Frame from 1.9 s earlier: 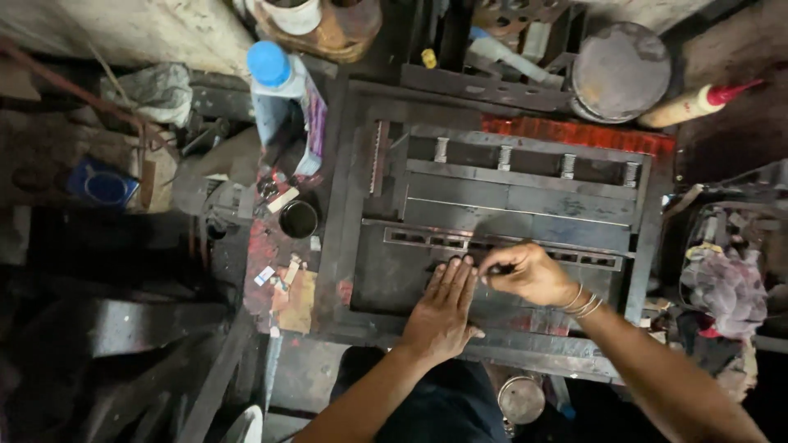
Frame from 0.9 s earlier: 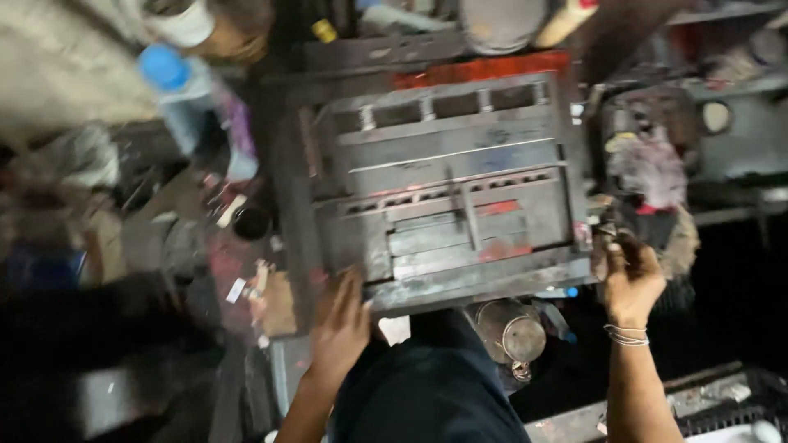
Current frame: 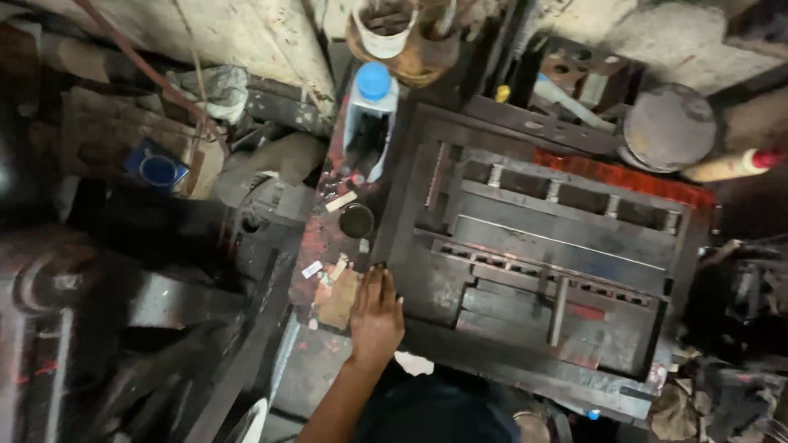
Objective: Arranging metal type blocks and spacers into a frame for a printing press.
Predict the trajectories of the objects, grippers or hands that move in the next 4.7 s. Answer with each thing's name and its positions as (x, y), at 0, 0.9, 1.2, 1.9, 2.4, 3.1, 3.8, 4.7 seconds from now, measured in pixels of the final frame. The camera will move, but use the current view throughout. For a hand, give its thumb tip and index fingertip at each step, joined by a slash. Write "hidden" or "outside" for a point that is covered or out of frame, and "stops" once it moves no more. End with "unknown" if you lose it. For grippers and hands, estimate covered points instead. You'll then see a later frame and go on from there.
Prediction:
pinkish-purple cleaning rag: (717, 292) (651, 234) (442, 178) (437, 196) (442, 184) (440, 180) (436, 176) outside
left hand: (400, 299)/(386, 269) (399, 298)/(383, 274) (399, 290)/(380, 268) (402, 291)/(382, 269) (398, 286)/(379, 266) (397, 279)/(378, 258) stops
right hand: (754, 335)/(763, 341) (683, 270)/(677, 246) (476, 184)/(449, 154) (447, 211)/(434, 193) (450, 172)/(450, 169) (436, 187)/(437, 188) (443, 181)/(439, 160) outside

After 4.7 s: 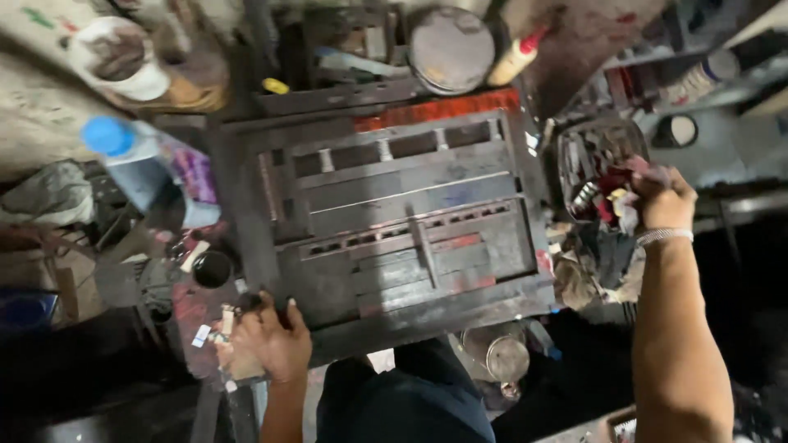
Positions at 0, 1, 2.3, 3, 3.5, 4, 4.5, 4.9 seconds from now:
pinkish-purple cleaning rag: (634, 188) (684, 171) (605, 197) stops
metal T-shaped quoin key: (425, 252) (425, 252) (412, 269) (417, 239) (411, 248) (411, 246) (542, 250) (543, 272)
left hand: (291, 303)/(264, 293) (294, 301)/(268, 291) (350, 339)/(345, 314) (361, 345)/(350, 325) (358, 342)/(354, 321) (363, 341)/(353, 315) (351, 338)/(347, 325) (350, 344)/(348, 330)
right hand: (637, 178)/(640, 175) (666, 177)/(685, 175) (404, 267)/(422, 256) (413, 255)/(417, 237) (403, 262)/(395, 251) (402, 263)/(409, 240) (524, 251)/(559, 236) (531, 270)/(546, 264)

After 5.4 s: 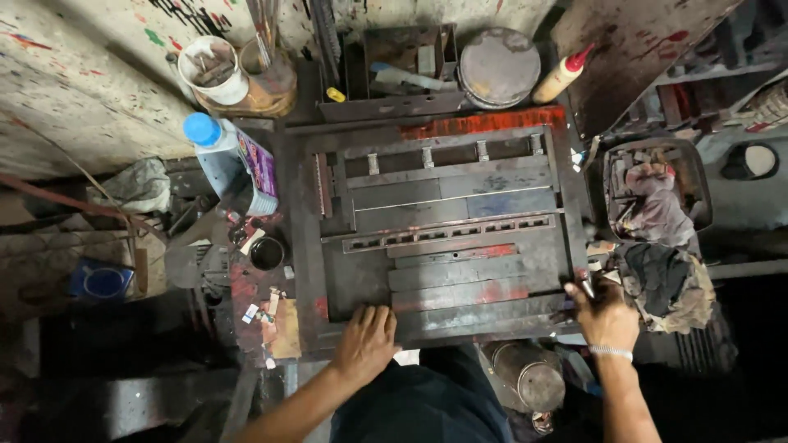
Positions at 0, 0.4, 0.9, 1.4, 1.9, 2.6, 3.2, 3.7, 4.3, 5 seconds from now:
metal T-shaped quoin key: (586, 289) (521, 365) (480, 351) hidden hidden hidden hidden hidden hidden hidden
left hand: (397, 348)/(389, 314) (380, 337)/(385, 321) (377, 341)/(378, 325) (373, 345)/(370, 335) (546, 208)/(539, 158) (532, 195)/(522, 144) (501, 205)/(485, 152) (463, 193)/(430, 155) (410, 199)/(373, 165) (467, 195)/(441, 154)
right hand: (570, 286)/(596, 288) (517, 367)/(515, 366) (476, 359)/(477, 375) (487, 326)/(487, 348) (483, 334)/(480, 337) (488, 328)/(485, 338) (493, 324)/(492, 349) (497, 323)/(493, 339) (501, 323)/(495, 334) (494, 324)/(492, 320)

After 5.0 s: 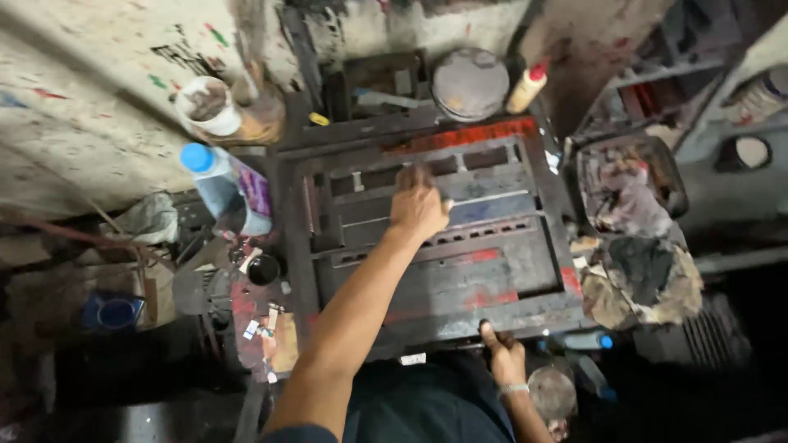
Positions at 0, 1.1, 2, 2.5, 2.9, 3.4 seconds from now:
metal printing frame with type and spacers: (425, 239) (439, 235) (449, 237) (440, 230) (432, 236) (432, 236)
left hand: (451, 204)/(424, 167) (444, 197)/(415, 154) (351, 240)/(329, 202) (453, 321)/(467, 288) (491, 303)/(499, 261) (501, 279)/(502, 208)
right hand: (487, 329)/(487, 326) (491, 328)/(490, 331) (497, 315)/(496, 340) (499, 325)/(495, 339) (492, 324)/(489, 348) (490, 332)/(490, 334)

